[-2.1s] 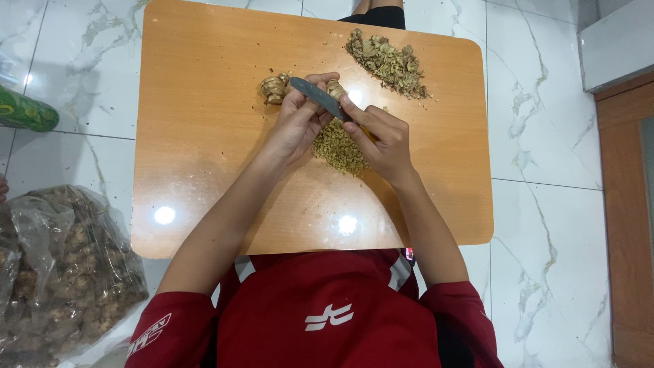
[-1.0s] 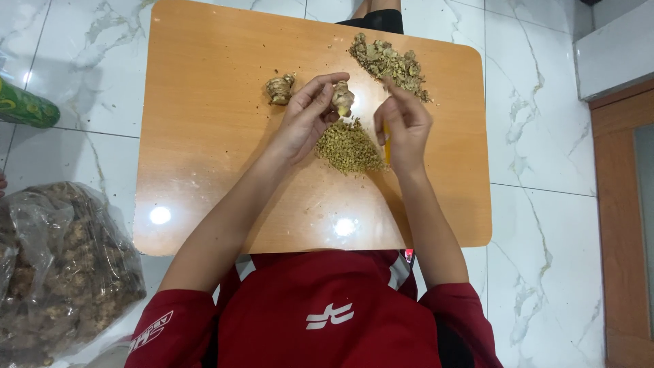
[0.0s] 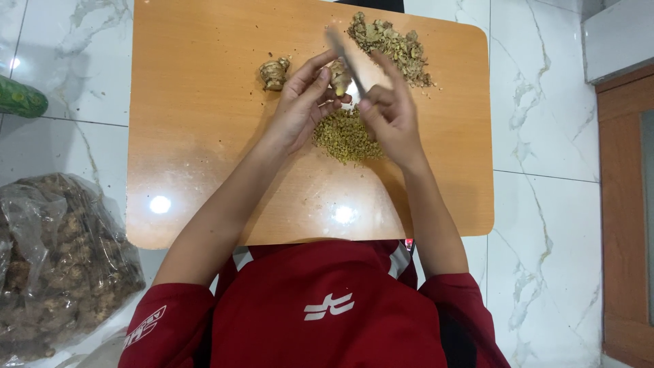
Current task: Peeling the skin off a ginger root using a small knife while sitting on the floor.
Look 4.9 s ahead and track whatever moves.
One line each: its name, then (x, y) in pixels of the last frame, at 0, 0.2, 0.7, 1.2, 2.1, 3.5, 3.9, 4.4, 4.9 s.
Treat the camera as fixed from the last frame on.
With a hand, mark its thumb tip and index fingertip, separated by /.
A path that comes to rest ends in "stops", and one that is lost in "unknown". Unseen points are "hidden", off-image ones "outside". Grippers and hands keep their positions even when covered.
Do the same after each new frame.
small knife with yellow handle: (361, 90) (348, 103) (350, 105) (357, 97) (349, 105) (351, 103) (351, 102) (350, 100) (346, 96)
partly peeled ginger piece: (339, 78) (336, 73) (339, 76) (343, 82) (341, 76) (332, 70) stops
left hand: (328, 73)/(337, 53) (329, 73)/(337, 53) (331, 74)/(339, 58) (336, 82)/(344, 61) (331, 75)/(340, 59) (315, 61)/(328, 49) (318, 65)/(328, 47) (323, 70)/(327, 46) (325, 71)/(330, 46)
right hand: (359, 103)/(377, 53) (345, 116)/(349, 73) (345, 118)/(348, 76) (354, 109)/(352, 79) (345, 117)/(347, 83) (345, 115)/(347, 75) (344, 112)/(345, 81) (342, 108)/(342, 78) (340, 105)/(343, 78)

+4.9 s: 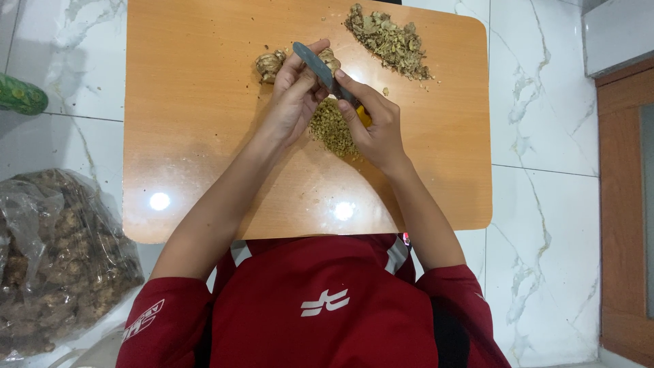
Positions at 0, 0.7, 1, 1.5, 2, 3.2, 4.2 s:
small knife with yellow handle: (342, 93) (343, 98) (342, 97) (341, 98) (340, 97) (411, 67) (360, 97)
left hand: (321, 68)/(326, 43) (317, 62)/(332, 48) (319, 64)/(334, 48) (321, 64)/(336, 52) (321, 65)/(339, 53) (329, 69)/(334, 36) (320, 54)/(325, 39)
right hand: (336, 102)/(338, 75) (334, 107)/(336, 74) (335, 108)/(336, 85) (335, 108)/(336, 86) (336, 109)/(337, 89) (412, 61)/(424, 33) (360, 101)/(356, 66)

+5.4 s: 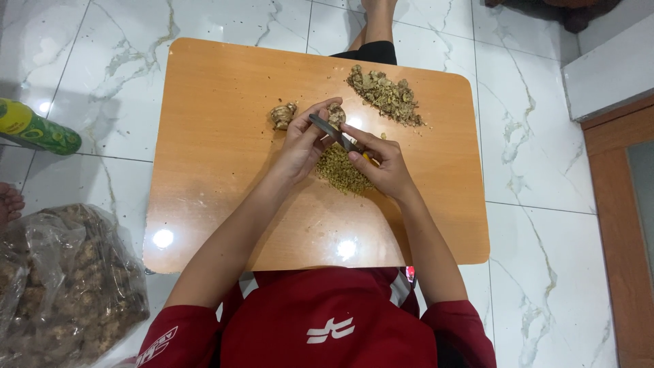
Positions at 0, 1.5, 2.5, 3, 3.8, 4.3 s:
small knife with yellow handle: (349, 145) (411, 126) (348, 150) stops
partly peeled ginger piece: (335, 117) (339, 124) (335, 123) (338, 126) stops
left hand: (325, 110)/(336, 99) (330, 122)/(340, 105) (324, 112)/(338, 104) (328, 117)/(340, 109) (329, 115)/(342, 110) (334, 128)/(344, 114)
right hand: (350, 153)/(345, 127) (412, 107)/(411, 88) (347, 160)/(349, 119) (347, 158)/(350, 124) (348, 160)/(349, 125) (347, 164)/(353, 139)

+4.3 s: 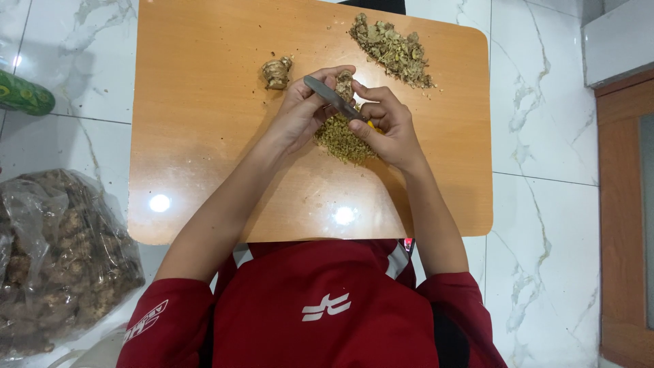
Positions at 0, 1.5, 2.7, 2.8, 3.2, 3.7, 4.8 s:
small knife with yellow handle: (353, 113) (350, 112) (349, 106) (352, 95) (397, 86) (347, 108) (386, 85)
partly peeled ginger piece: (344, 88) (343, 89) (341, 82) (341, 90) (339, 81) stops
left hand: (336, 85)/(348, 68) (334, 86)/(346, 70) (335, 87)/(340, 64) (337, 86)/(341, 74) (327, 73)/(341, 60) (326, 79)/(337, 61) (325, 74)/(335, 54)
right hand: (350, 128)/(357, 98) (346, 124)/(353, 95) (341, 115)/(351, 85) (348, 105)/(350, 86) (398, 78)/(398, 56) (340, 119)/(350, 83) (382, 84)/(387, 65)

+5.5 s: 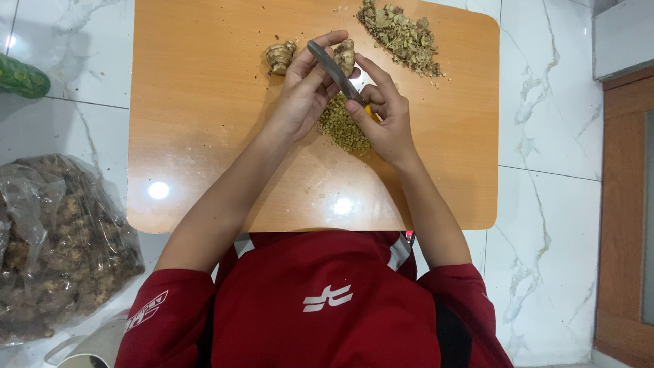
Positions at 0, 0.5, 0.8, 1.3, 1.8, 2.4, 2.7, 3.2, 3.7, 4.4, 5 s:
partly peeled ginger piece: (344, 57) (344, 58) (345, 60) (347, 63) (350, 66) (351, 67) (352, 68) (355, 70) (356, 72) (355, 72) (347, 66)
left hand: (331, 59)/(339, 34) (329, 56)/(342, 35) (330, 55)/(343, 39) (333, 58)/(345, 45) (336, 61)/(348, 49) (340, 63)/(348, 52) (341, 65)/(348, 53) (347, 73)/(351, 54) (346, 74)/(353, 53) (348, 77)/(351, 54) (338, 68)/(343, 48)
right hand: (345, 103)/(359, 57) (343, 103)/(359, 58) (344, 104)/(356, 64) (345, 105)/(359, 69) (346, 102)/(359, 74) (346, 100)/(361, 73) (347, 100)/(363, 75) (346, 99)/(364, 78) (346, 98)/(366, 82) (347, 98)/(368, 82) (345, 101)/(354, 70)

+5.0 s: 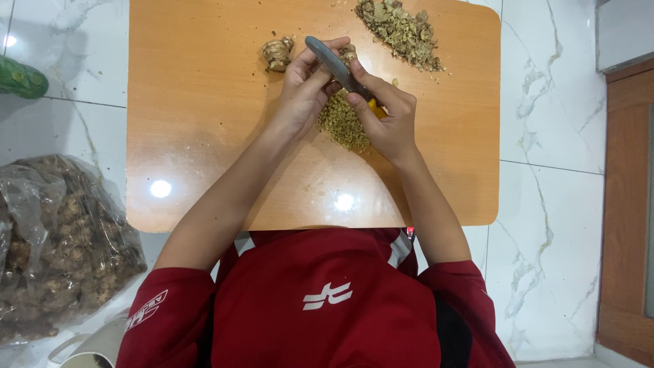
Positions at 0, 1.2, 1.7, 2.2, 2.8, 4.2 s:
small knife with yellow handle: (358, 90) (358, 86) (356, 87) (356, 86) (357, 84) (418, 75)
left hand: (338, 63)/(343, 42) (343, 68)/(346, 44) (332, 59)/(340, 40) (337, 65)/(343, 41) (335, 60)/(342, 39) (328, 51)/(343, 31)
right hand: (345, 96)/(354, 65) (349, 93)/(356, 68) (345, 95)/(353, 61) (346, 95)/(353, 65) (348, 92)/(352, 65) (437, 54)/(431, 28)

